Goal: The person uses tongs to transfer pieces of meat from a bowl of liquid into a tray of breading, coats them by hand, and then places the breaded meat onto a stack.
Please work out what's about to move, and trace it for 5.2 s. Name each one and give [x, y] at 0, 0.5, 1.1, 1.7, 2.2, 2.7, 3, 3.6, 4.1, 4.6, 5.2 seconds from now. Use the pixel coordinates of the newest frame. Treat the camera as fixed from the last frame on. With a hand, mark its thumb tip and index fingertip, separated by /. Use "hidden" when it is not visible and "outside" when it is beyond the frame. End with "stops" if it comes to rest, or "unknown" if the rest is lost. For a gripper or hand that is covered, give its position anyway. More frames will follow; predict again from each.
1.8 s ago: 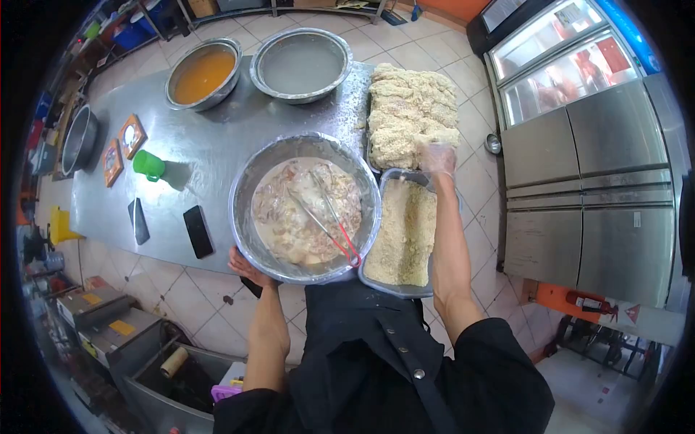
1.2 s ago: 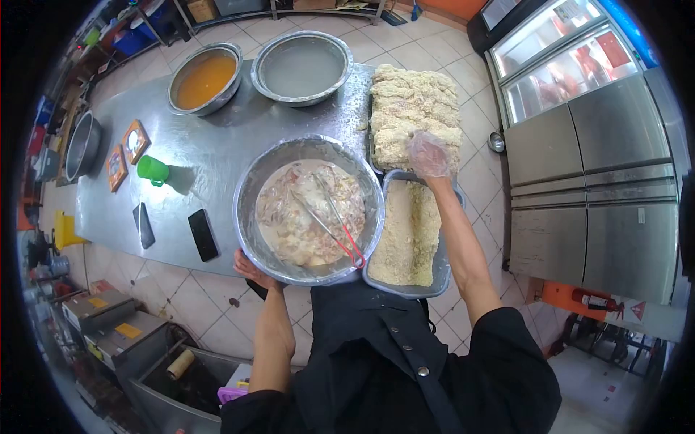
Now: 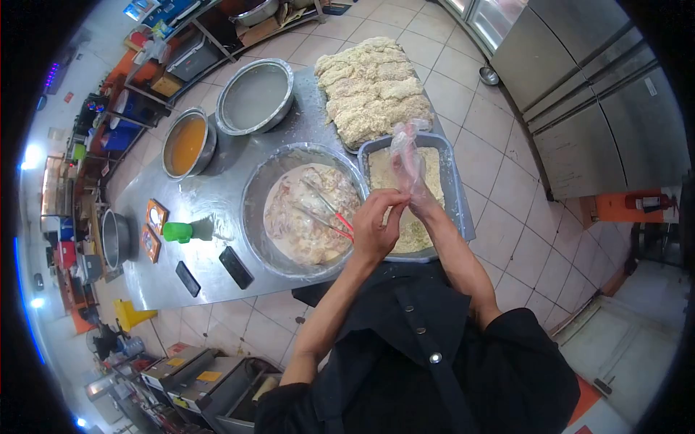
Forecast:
metal tongs with red handles: [329, 214] [329, 214] [329, 214] [329, 214] [329, 214] [329, 214] [329, 214] [319, 201] [295, 184] [302, 184] [324, 202]
left hand: [403, 199]/[405, 194] [425, 199]/[425, 179] [426, 216]/[426, 209] [422, 208]/[438, 205] [450, 213]/[464, 206] [466, 219]/[471, 224] [385, 219]/[392, 215] [271, 269]/[258, 271] stops
right hand: [383, 153]/[407, 121] [427, 133]/[413, 118] [420, 131]/[419, 113] [424, 172]/[420, 172] [454, 200]/[442, 190] [459, 213]/[448, 207] [406, 160]/[401, 158] [335, 208]/[327, 193] [291, 176]/[285, 174] [307, 171]/[307, 162] [323, 190]/[321, 190]

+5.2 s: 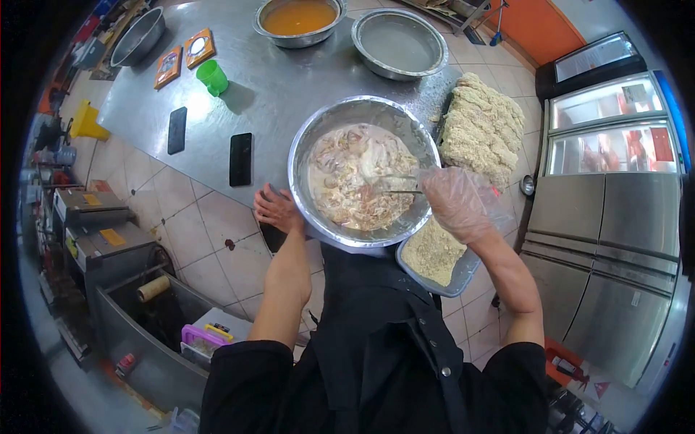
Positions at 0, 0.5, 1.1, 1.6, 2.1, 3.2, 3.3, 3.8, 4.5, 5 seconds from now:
metal tongs with red handles: [410, 186] [407, 162] [428, 166] [514, 240] [435, 229] [365, 186] stops
piece of battered meat: [375, 168] [372, 158] [384, 152] [486, 206] [472, 221] hidden hidden hidden [444, 247] [440, 245]
right hand: [439, 184]/[435, 181] [417, 174]/[425, 165] [451, 184]/[443, 175] [523, 270]/[523, 251] [456, 257]/[471, 230] [452, 248]/[446, 248] [442, 244]/[439, 245] [460, 233]/[470, 227] [460, 250]/[467, 240] [468, 200]/[471, 200]

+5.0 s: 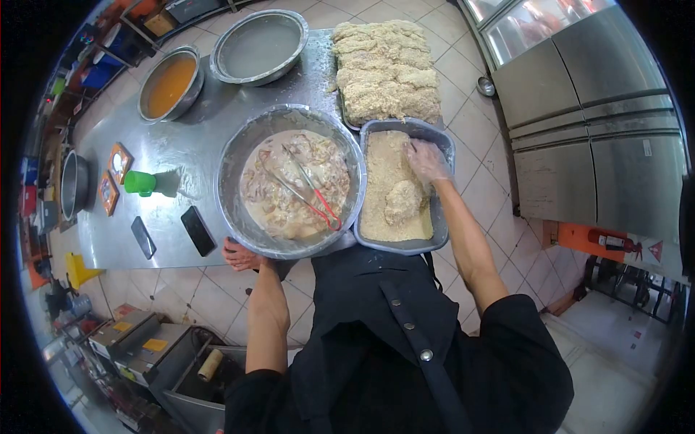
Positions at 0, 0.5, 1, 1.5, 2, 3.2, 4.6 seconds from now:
piece of battered meat: [403, 203] [399, 201] [405, 196] [403, 206] [403, 181] hidden [431, 149]
right hand: [404, 144]/[411, 141] [387, 173]/[391, 162] [391, 172]/[396, 167] [408, 216]/[407, 188] [414, 203]/[419, 182] [389, 160]/[398, 159] [433, 148]/[424, 136]

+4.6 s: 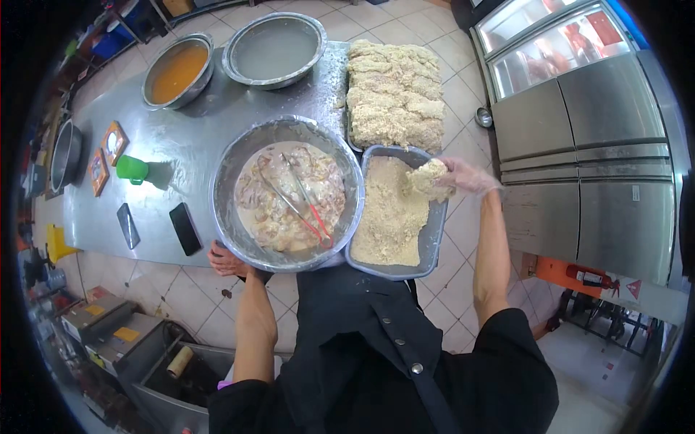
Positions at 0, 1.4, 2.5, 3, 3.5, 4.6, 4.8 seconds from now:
metal tongs with red handles: [298, 201] [298, 201] [298, 201] [298, 201] [295, 195] [305, 158] [315, 146]
piece of battered meat: [429, 180] [424, 120] [425, 126] [425, 126] [425, 126] hidden hidden
right hand: [433, 181]/[425, 167] [412, 115]/[409, 95] [419, 115]/[417, 96] [410, 124]/[406, 109] [312, 210]/[318, 199] [320, 161]/[317, 152] [334, 151]/[334, 147]

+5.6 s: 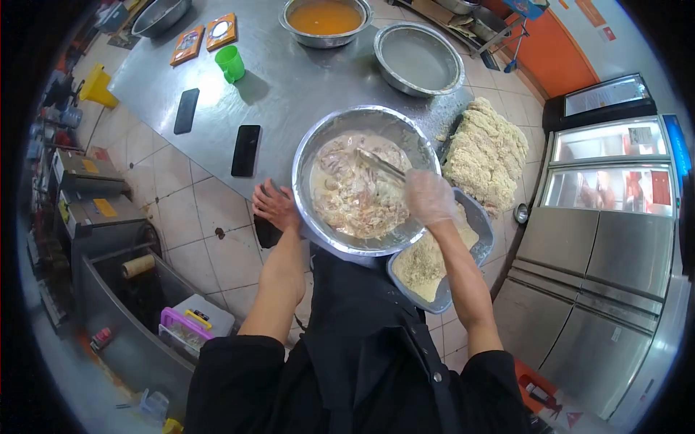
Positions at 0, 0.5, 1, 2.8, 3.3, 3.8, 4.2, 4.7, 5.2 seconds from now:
metal tongs with red handles: [391, 169] [454, 190] [495, 269] [378, 195] stops
piece of battered meat: [363, 156] [417, 158] [483, 231] hidden hidden hidden hidden [448, 256] [446, 249]
right hand: [411, 180]/[417, 180] [473, 221]/[467, 214] [499, 297]/[505, 287] unknown

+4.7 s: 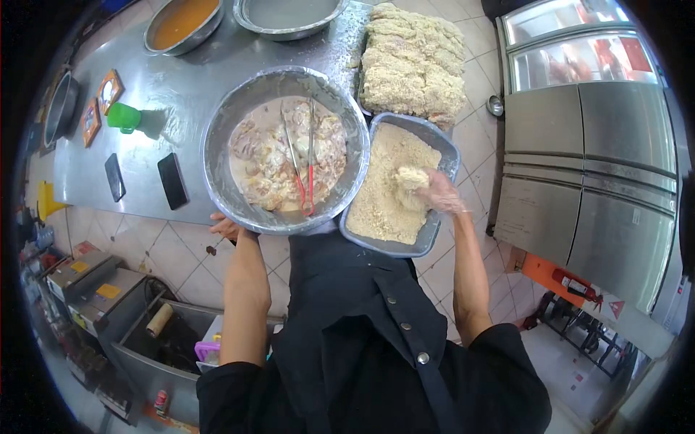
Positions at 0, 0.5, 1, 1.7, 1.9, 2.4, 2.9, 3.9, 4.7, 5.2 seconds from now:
piece of battered meat: [410, 187] [409, 179] [411, 170] [415, 158] [411, 156] [417, 161] [422, 175] [418, 55] [420, 59] hidden
right hand: [409, 196]/[407, 170] [396, 211]/[403, 207] [388, 161]/[412, 150] [405, 162]/[405, 153] [402, 156]/[403, 149] [420, 153]/[418, 144] [415, 166]/[422, 152] [400, 53]/[400, 38] [417, 113]/[415, 101] [288, 183]/[304, 159]

